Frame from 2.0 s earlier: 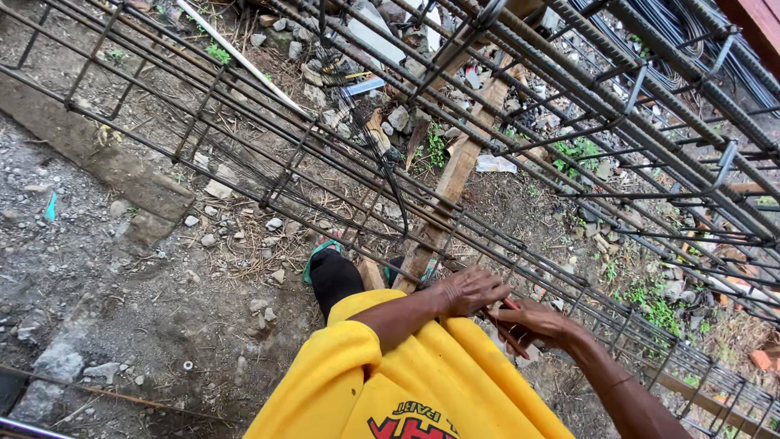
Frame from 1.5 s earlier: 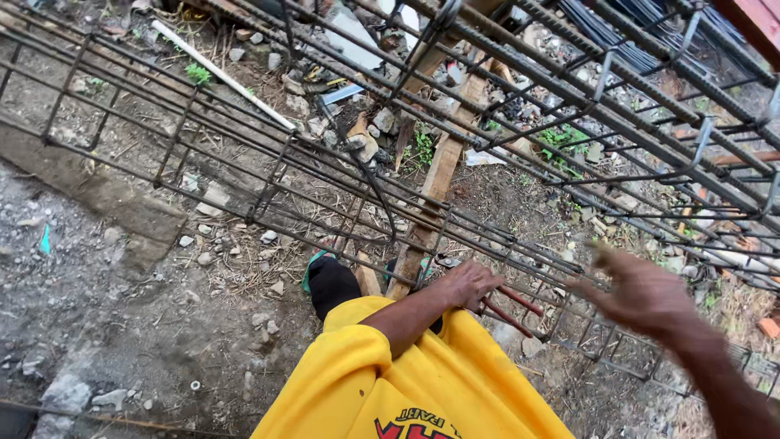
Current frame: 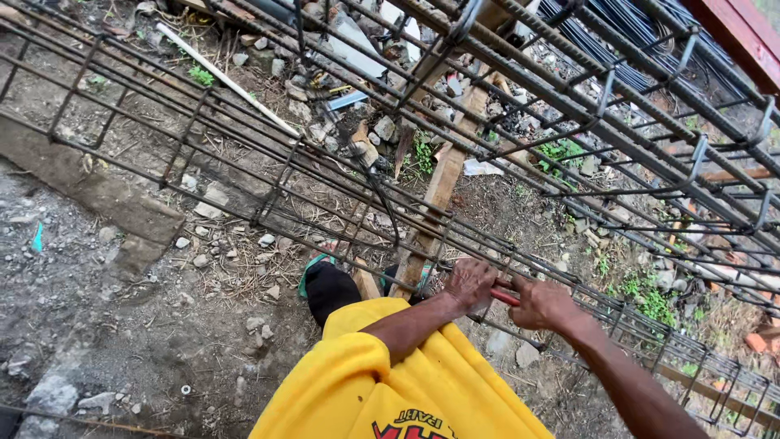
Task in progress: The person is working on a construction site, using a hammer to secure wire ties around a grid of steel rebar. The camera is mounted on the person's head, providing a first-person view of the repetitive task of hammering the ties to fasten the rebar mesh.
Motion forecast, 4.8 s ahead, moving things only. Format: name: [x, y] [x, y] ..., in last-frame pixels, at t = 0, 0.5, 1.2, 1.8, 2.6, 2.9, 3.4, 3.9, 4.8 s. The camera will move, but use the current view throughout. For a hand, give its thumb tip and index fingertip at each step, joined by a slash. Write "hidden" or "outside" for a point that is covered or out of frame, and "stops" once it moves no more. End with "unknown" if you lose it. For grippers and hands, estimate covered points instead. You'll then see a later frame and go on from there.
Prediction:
red-handled steel pincers: [497, 290] [494, 301] [454, 368] [471, 409] outside outside [597, 437] [588, 387] [601, 340]
short piece of thin tie wire: hidden hidden hidden hidden hidden hidden hidden [559, 368] [544, 321]
left hand: [487, 291]/[489, 282] [482, 295]/[481, 295] [440, 356]/[450, 345] [467, 400]/[453, 392] outside outside [553, 438]/outside [553, 372]/[554, 359] [537, 326]/[545, 328]
right hand: [512, 313]/[520, 297] [502, 318]/[505, 315] [452, 398]/[452, 397] [477, 433]/[467, 421] outside/[518, 437] outside outside/[569, 429] [572, 390]/[567, 388] [593, 343]/[576, 329]

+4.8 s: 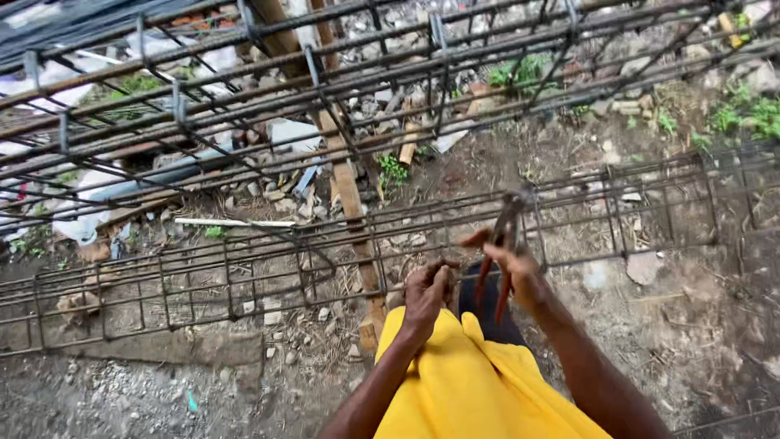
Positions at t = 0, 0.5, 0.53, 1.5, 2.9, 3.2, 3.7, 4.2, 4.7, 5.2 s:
red-handled steel pincers: [502, 248] [502, 264] [501, 264] [464, 310] [524, 331] [510, 299] [527, 278] [497, 289] [479, 315] [502, 265]
short piece of thin tie wire: [448, 263] [457, 260] [457, 260] [437, 261] [434, 220] [414, 222] [417, 215] [365, 204] [381, 201] [380, 202]
left hand: [443, 271]/[455, 268] [467, 276]/[478, 279] [469, 278]/[480, 283] [429, 266]/[444, 263] [430, 219]/[443, 232] [396, 219]/[415, 224] [408, 216]/[419, 215] [360, 206]/[376, 212] [369, 205]/[399, 207] [362, 208]/[394, 218]
right hand: [487, 257]/[480, 251] [478, 267]/[468, 256] [477, 266]/[468, 253] [449, 312]/[444, 311] [508, 337]/[503, 318] [479, 294]/[480, 294] [501, 258]/[496, 266] [487, 283]/[478, 277] [470, 318]/[467, 319] [468, 257]/[478, 285]

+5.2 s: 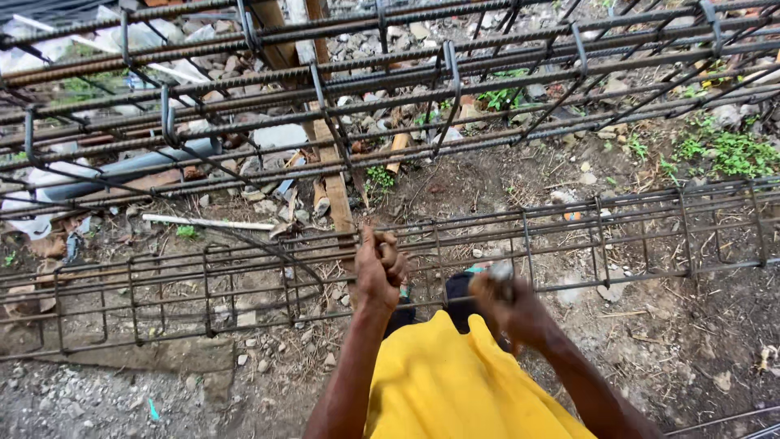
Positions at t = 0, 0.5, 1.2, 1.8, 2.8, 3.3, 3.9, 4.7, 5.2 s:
red-handled steel pincers: [502, 295] [495, 280] [483, 313] [483, 329] [491, 327] [514, 350] [478, 329] [483, 337] [486, 348]
short piece of thin tie wire: [380, 224] [365, 228] [367, 229] [336, 200] [395, 234] [419, 247] [444, 267] [450, 284] [455, 293]
left hand: [361, 230]/[395, 242] [344, 228]/[375, 234] [354, 224]/[378, 235] [316, 210]/[345, 212] [382, 234]/[408, 246] [411, 247]/[430, 257] [434, 264]/[446, 268] [444, 269]/[449, 269] [440, 269]/[448, 278]
right hand: [469, 286]/[478, 313] [474, 291]/[462, 284] [459, 318]/[452, 323] [471, 332]/[466, 335] [498, 338]/[478, 323] [512, 356]/[492, 338] [467, 329]/[462, 330] [485, 340]/[470, 333] [467, 342]/[461, 334]

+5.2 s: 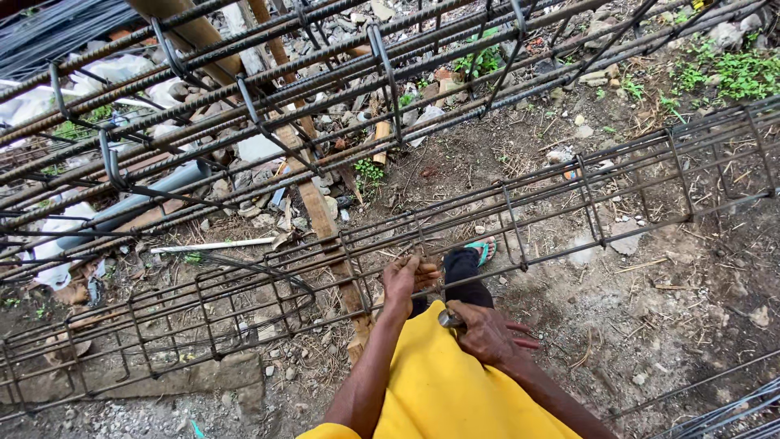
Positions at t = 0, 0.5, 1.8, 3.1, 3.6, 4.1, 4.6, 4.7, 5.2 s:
red-handled steel pincers: [475, 326] [486, 309] [463, 272] [446, 264] [445, 253] stops
short piece of thin tie wire: [438, 276] [452, 264] [433, 253] [426, 249] stops
left hand: [419, 253]/[429, 262] [418, 246]/[418, 244] [434, 231]/[436, 245] [420, 238]/[425, 234] [426, 256]/[428, 253] [424, 270]/[427, 269] [427, 270]/[422, 259] [426, 269]/[422, 260] [422, 265]/[415, 266]
right hand: [455, 323]/[448, 316] [481, 317]/[475, 306] [457, 276]/[454, 266] [434, 266]/[438, 267] [431, 260]/[435, 264] [435, 265]/[436, 262] [434, 264]/[437, 267] [433, 264]/[438, 268] [430, 259]/[437, 261]

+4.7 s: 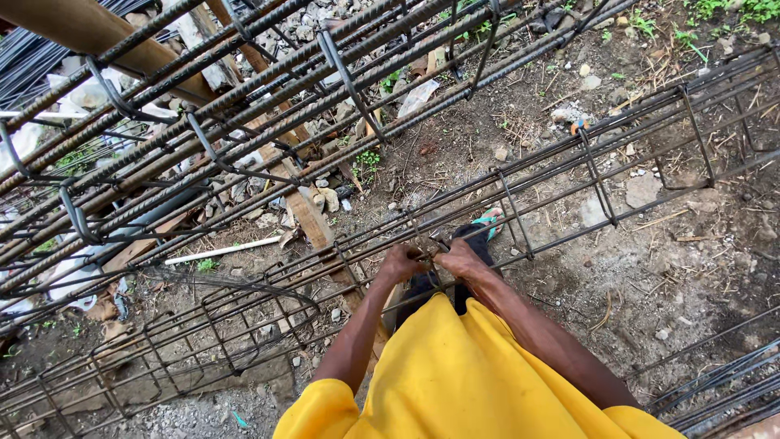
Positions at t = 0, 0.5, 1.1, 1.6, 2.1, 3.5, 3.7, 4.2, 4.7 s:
red-handled steel pincers: [444, 248] [444, 249] [443, 247] [445, 248] [441, 246] [431, 239] [441, 233] [464, 282] [478, 262]
left hand: [429, 269]/[424, 258] [425, 264]/[418, 266] [422, 253]/[426, 245] [419, 249]/[413, 245] [423, 245]/[423, 245] [430, 262]/[431, 256] [432, 257]/[430, 252] [428, 259]/[425, 258] [422, 257]/[423, 255]
right hand: [436, 261]/[442, 263] [431, 260]/[440, 259] [435, 261]/[441, 265] [434, 259]/[441, 266] [432, 259]/[438, 263] [423, 254]/[431, 256] [431, 247]/[439, 242] [429, 256]/[442, 270] [502, 292]/[485, 262]

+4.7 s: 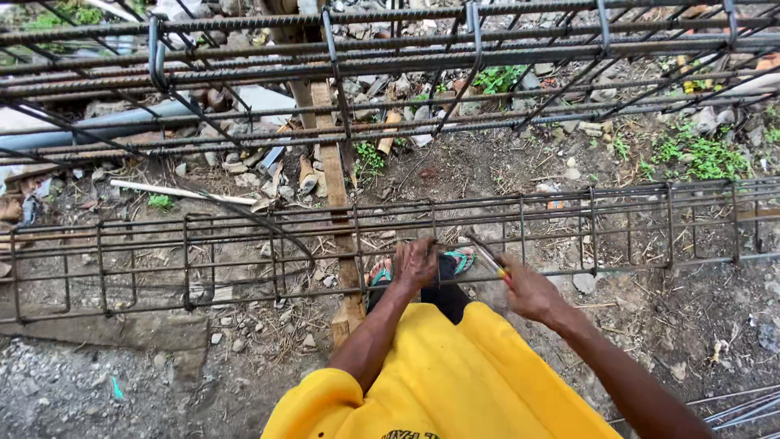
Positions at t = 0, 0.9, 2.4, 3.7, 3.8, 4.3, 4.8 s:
red-handled steel pincers: [492, 260] [483, 243] [489, 270] [499, 263] [498, 256] [501, 268] [518, 350]
left hand: [437, 244]/[438, 242] [447, 242]/[445, 237] [479, 267]/[488, 253] [511, 276]/[501, 246] [504, 263]/[501, 244] [509, 279]/[495, 270] [533, 356]/[495, 361]
right hand: [507, 291]/[497, 263] [497, 257]/[496, 252] [504, 280]/[521, 294] [522, 270]/[518, 240] [514, 265]/[521, 241] [516, 287]/[516, 275] [527, 367]/[526, 349]

